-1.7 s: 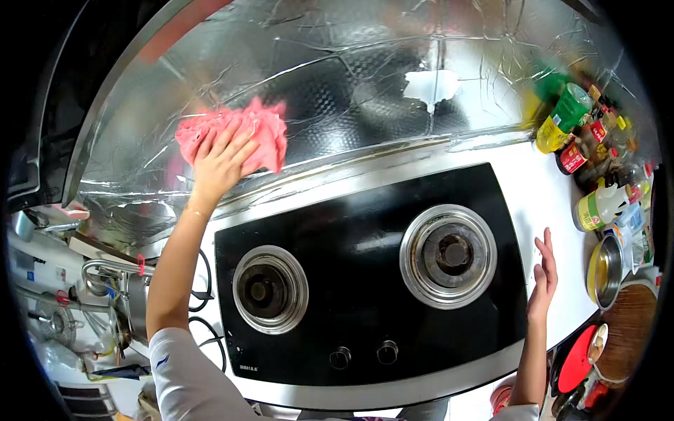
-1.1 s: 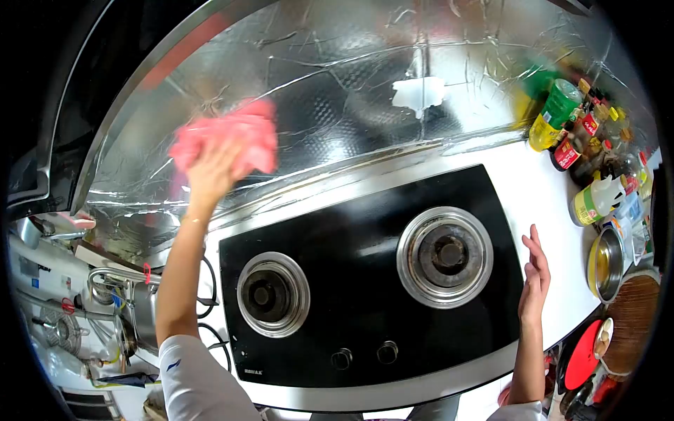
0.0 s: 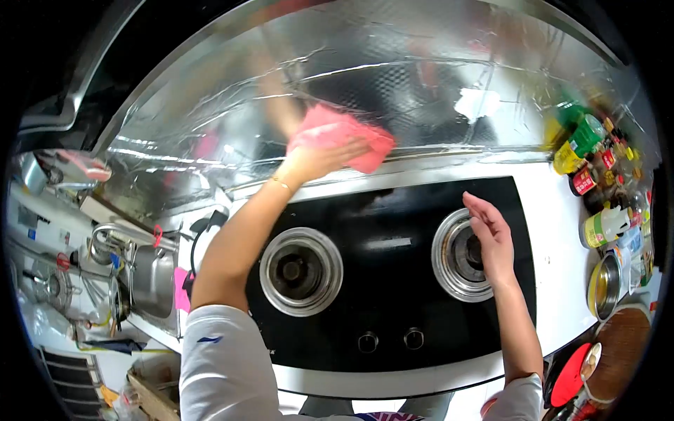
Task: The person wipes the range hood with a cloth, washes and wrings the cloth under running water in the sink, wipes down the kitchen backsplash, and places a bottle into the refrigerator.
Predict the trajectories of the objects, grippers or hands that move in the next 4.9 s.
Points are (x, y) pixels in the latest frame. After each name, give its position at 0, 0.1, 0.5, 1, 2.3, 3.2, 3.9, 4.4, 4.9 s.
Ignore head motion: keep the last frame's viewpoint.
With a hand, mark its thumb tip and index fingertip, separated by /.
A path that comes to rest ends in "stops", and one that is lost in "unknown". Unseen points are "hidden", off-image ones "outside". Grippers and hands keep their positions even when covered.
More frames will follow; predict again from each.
pink cleaning cloth: (342, 137) (290, 119) (286, 155) (235, 166) (246, 198) (356, 180) (416, 177) (502, 167) (547, 187)
left hand: (342, 153)/(365, 136) (293, 144)/(311, 121) (289, 177)/(308, 166) (240, 176)/(247, 159) (242, 208)/(243, 201) (363, 189)/(366, 172) (392, 190)/(395, 180) (479, 181)/(484, 171) (527, 186)/(530, 172)
right hand: (474, 221)/(469, 198) (460, 226)/(454, 203) (404, 225)/(395, 206) (381, 231)/(371, 215) (341, 233)/(330, 228) (386, 185)/(375, 176) (408, 186)/(398, 175) (494, 177)/(487, 171) (536, 196)/(532, 179)

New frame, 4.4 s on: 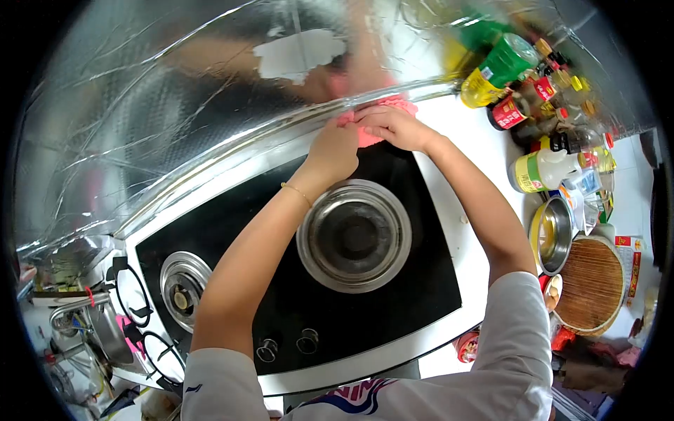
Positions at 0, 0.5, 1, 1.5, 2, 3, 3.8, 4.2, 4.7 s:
pink cleaning cloth: (377, 119) (451, 131) (462, 150) (448, 108) (478, 191) (487, 137) (478, 195) (482, 221) (482, 221)
green and yellow squeeze bottle: (497, 72) (497, 72) (497, 72) (497, 72) (497, 72) (473, 74) (479, 127) (519, 176) outside
left hand: (346, 144)/(354, 127) (421, 133)/(424, 115) (451, 151)/(453, 146) (429, 124)/(429, 118) (458, 209)/(456, 196) (485, 104)/(462, 76) (482, 148)/(464, 115) (529, 203)/(515, 160) outside
right hand: (367, 133)/(358, 127) (437, 144)/(428, 124) (467, 155)/(458, 143) (440, 123)/(433, 106) (469, 212)/(466, 192) (498, 147)/(499, 135) (473, 210)/(462, 188) (519, 221)/(506, 171) outside

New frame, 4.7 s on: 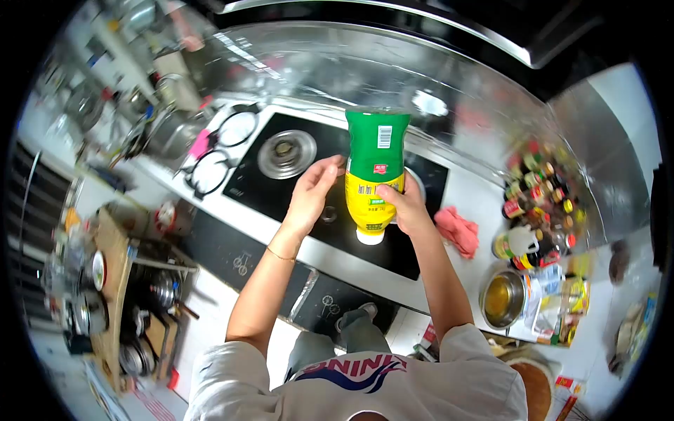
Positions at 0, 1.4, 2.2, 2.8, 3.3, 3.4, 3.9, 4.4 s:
green and yellow squeeze bottle: (375, 173) outside hidden hidden hidden hidden hidden hidden
left hand: (332, 166)/(342, 161) outside unknown
right hand: (378, 189)/(376, 167) outside unknown

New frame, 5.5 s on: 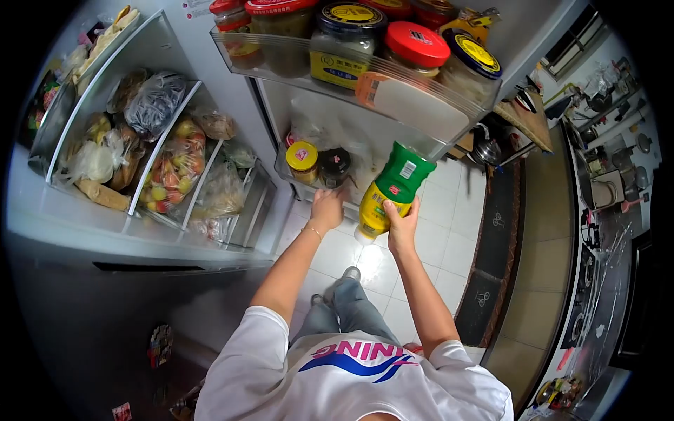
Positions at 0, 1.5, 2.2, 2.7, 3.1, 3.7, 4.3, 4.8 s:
green and yellow squeeze bottle: (393, 193) (368, 162) (373, 162) (373, 162) (373, 162) (373, 162) hidden hidden
gray refrigerator door with display panel: (363, 105) (363, 105) (367, 100) (367, 106) (356, 130) (240, 162) (243, 148) (243, 148)
left hand: (339, 209)/(346, 190) (358, 197)/(342, 189) (368, 182)/(360, 154) (384, 204)/(385, 175) (362, 285)/(371, 261) (274, 318)/(263, 295) (216, 283)/(187, 263) (361, 273)/(349, 244)
right hand: (387, 201)/(402, 190) (356, 178)/(372, 169) (465, 139)/(462, 133) (459, 148)/(450, 138) (409, 215)/(409, 197) (306, 268)/(302, 254) (335, 263)/(326, 258) (445, 287)/(432, 281)

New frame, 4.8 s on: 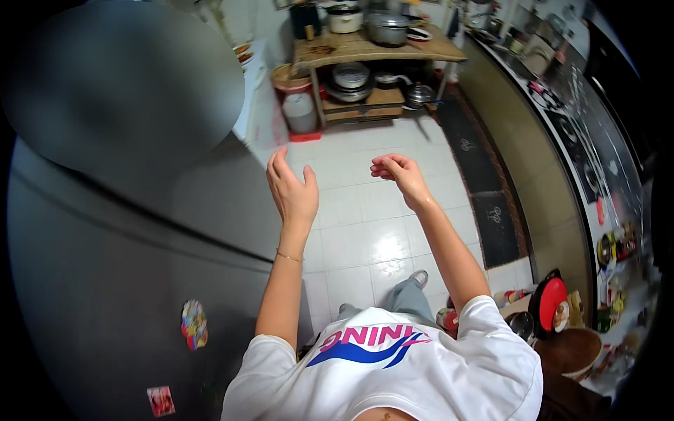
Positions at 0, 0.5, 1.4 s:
left hand: (305, 168)/(284, 148) (511, 131)/(508, 113) (596, 172)/(600, 170)
right hand: (385, 158)/(375, 162) (550, 161)/(543, 160) (598, 198)/(594, 196)

